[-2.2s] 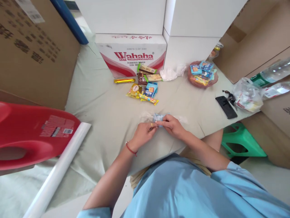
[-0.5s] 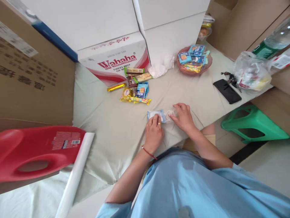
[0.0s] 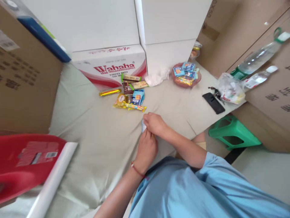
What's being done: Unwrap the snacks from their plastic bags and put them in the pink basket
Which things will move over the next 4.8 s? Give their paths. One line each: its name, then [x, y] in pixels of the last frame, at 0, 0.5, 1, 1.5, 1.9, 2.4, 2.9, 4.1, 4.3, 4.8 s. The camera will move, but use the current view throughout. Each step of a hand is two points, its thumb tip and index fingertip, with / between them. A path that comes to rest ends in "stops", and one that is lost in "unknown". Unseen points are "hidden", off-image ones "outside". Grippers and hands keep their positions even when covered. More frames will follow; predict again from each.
light blue snack packet in clear film: [145, 125] [150, 114] [161, 117] [193, 75] stops
clear plastic film sheet: [163, 74] [163, 74] [163, 74] [163, 74] [163, 74] [161, 73] [161, 105] [161, 122] [160, 123] [158, 122]
left hand: [155, 138]/[157, 128] [137, 124]/[140, 122] [161, 122]/[159, 114] [159, 123]/[160, 116] [158, 122]/[161, 118] [158, 123]/[162, 123] [149, 118]/[150, 117] [159, 119]/[158, 123] [157, 118]/[157, 117] [157, 119]/[156, 120]
right hand: [145, 120]/[144, 122] [156, 119]/[151, 114] [166, 115]/[165, 112] [196, 66]/[197, 67] [202, 67]/[200, 64] [164, 74]/[163, 75] [168, 105]/[170, 105] [160, 120]/[165, 122] [160, 119]/[164, 121] [158, 120]/[157, 115]

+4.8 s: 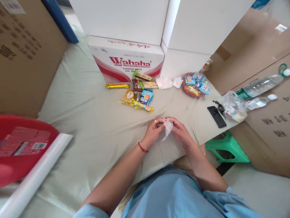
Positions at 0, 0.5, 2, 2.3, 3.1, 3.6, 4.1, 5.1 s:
clear plastic film sheet: [167, 127] [173, 126] [167, 125] [168, 123] [164, 121] [169, 119] [180, 132] [165, 131]
left hand: [168, 124]/[165, 124] [159, 117]/[157, 118] [150, 113]/[147, 116] [150, 113]/[147, 116] [145, 111]/[141, 114] [150, 114]/[148, 115] [176, 138]/[178, 136] [151, 139]/[147, 135]
right hand: [169, 125]/[167, 120] [178, 124]/[180, 127] [185, 125]/[180, 120] [180, 125]/[182, 119] [178, 122]/[175, 123] [190, 123]/[186, 122] [182, 126]/[181, 124] [175, 115]/[175, 115]

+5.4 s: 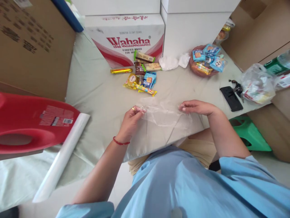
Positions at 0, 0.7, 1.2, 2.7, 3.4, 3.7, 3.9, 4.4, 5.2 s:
clear plastic film sheet: [164, 117] [161, 111] [161, 107] [171, 117] [164, 115] stops
green-ended wafer packets: [149, 62] [149, 62] [149, 62] [149, 62] [149, 62] [145, 61] [144, 58] [144, 60] [161, 111]
left hand: [146, 113]/[142, 113] [139, 114]/[136, 116] [146, 121]/[151, 121] [159, 108]/[161, 109] [153, 107]/[155, 100] [153, 107]/[154, 100] [153, 107]/[154, 100] [153, 107]/[154, 101] [149, 107]/[155, 101]
right hand: [182, 109]/[181, 109] [169, 88]/[171, 89] [166, 115]/[162, 112] [147, 136]/[144, 132] [158, 73]/[156, 70] [150, 69]/[148, 65] [147, 62]/[145, 60] [146, 64]/[147, 58] [164, 119]/[159, 107]

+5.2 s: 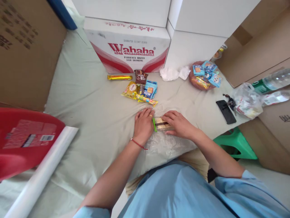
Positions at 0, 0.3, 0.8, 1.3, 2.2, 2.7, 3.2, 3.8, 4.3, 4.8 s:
clear plastic film sheet: [163, 136] [163, 136] [163, 136] [164, 136] [162, 123] [167, 120] [165, 124] [173, 121] [171, 123] [156, 122]
green-ended wafer packets: [163, 124] [163, 124] [168, 122] [164, 124] [164, 124] [166, 122] [163, 123] [165, 122] [164, 122] [155, 122]
left hand: [150, 118]/[156, 111] [150, 119]/[155, 112] [146, 115]/[150, 109] [141, 139]/[150, 128] [121, 123]/[122, 119] [159, 127]/[164, 123] [133, 121]/[134, 117] [164, 128]/[168, 126] [165, 132]/[169, 126] [167, 136]/[171, 129]
right hand: [166, 131]/[161, 119] [167, 130]/[162, 120] [169, 129]/[164, 118] [185, 152]/[179, 137] [183, 106]/[181, 104] [162, 108]/[160, 108] [167, 131]/[157, 129] [169, 133]/[164, 133] [182, 121]/[181, 120] [156, 116]/[157, 118]

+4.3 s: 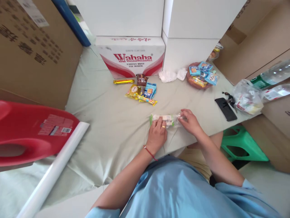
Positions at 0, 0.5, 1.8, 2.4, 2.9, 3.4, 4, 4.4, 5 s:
clear plastic film sheet: [169, 121] [154, 120] [183, 107] [195, 84] [203, 69] stops
green-ended wafer packets: [162, 120] [153, 120] [183, 107] [195, 84] [203, 69] stops
clear plastic film sheet: [182, 74] [182, 74] [182, 74] [182, 74] [182, 74] [178, 75] [161, 110] [165, 115] [166, 117]
left hand: [163, 129]/[166, 123] [164, 132]/[168, 126] [169, 119]/[167, 115] [166, 119]/[167, 120] [162, 115]/[164, 113] [165, 120]/[166, 119] [162, 112]/[159, 113] [157, 109]/[156, 110] [163, 114]/[158, 110]
right hand: [178, 119]/[178, 118] [154, 114]/[155, 116] [187, 103]/[185, 101] unknown

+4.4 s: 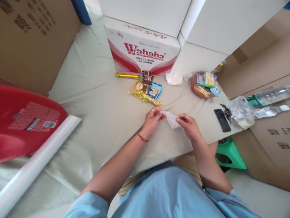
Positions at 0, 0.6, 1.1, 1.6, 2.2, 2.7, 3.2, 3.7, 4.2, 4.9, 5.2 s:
clear plastic film sheet: [172, 119] [172, 122] [171, 119] [171, 115] [167, 117] [178, 114] [177, 116] [180, 111] [176, 114] [175, 121] [175, 125]
left hand: [165, 112]/[163, 112] [170, 118]/[164, 113] [165, 113]/[160, 114] [165, 113]/[160, 114] [161, 112]/[158, 113] [162, 109]/[157, 111] [166, 114]/[164, 114] [167, 118]/[165, 117] [164, 118]/[161, 112] [158, 108]/[155, 115] [167, 123]/[163, 127]
right hand: [176, 119]/[176, 119] [176, 119]/[176, 121] [181, 117]/[180, 120] [184, 113]/[182, 110] [176, 109]/[175, 111] [199, 116]/[198, 118] unknown

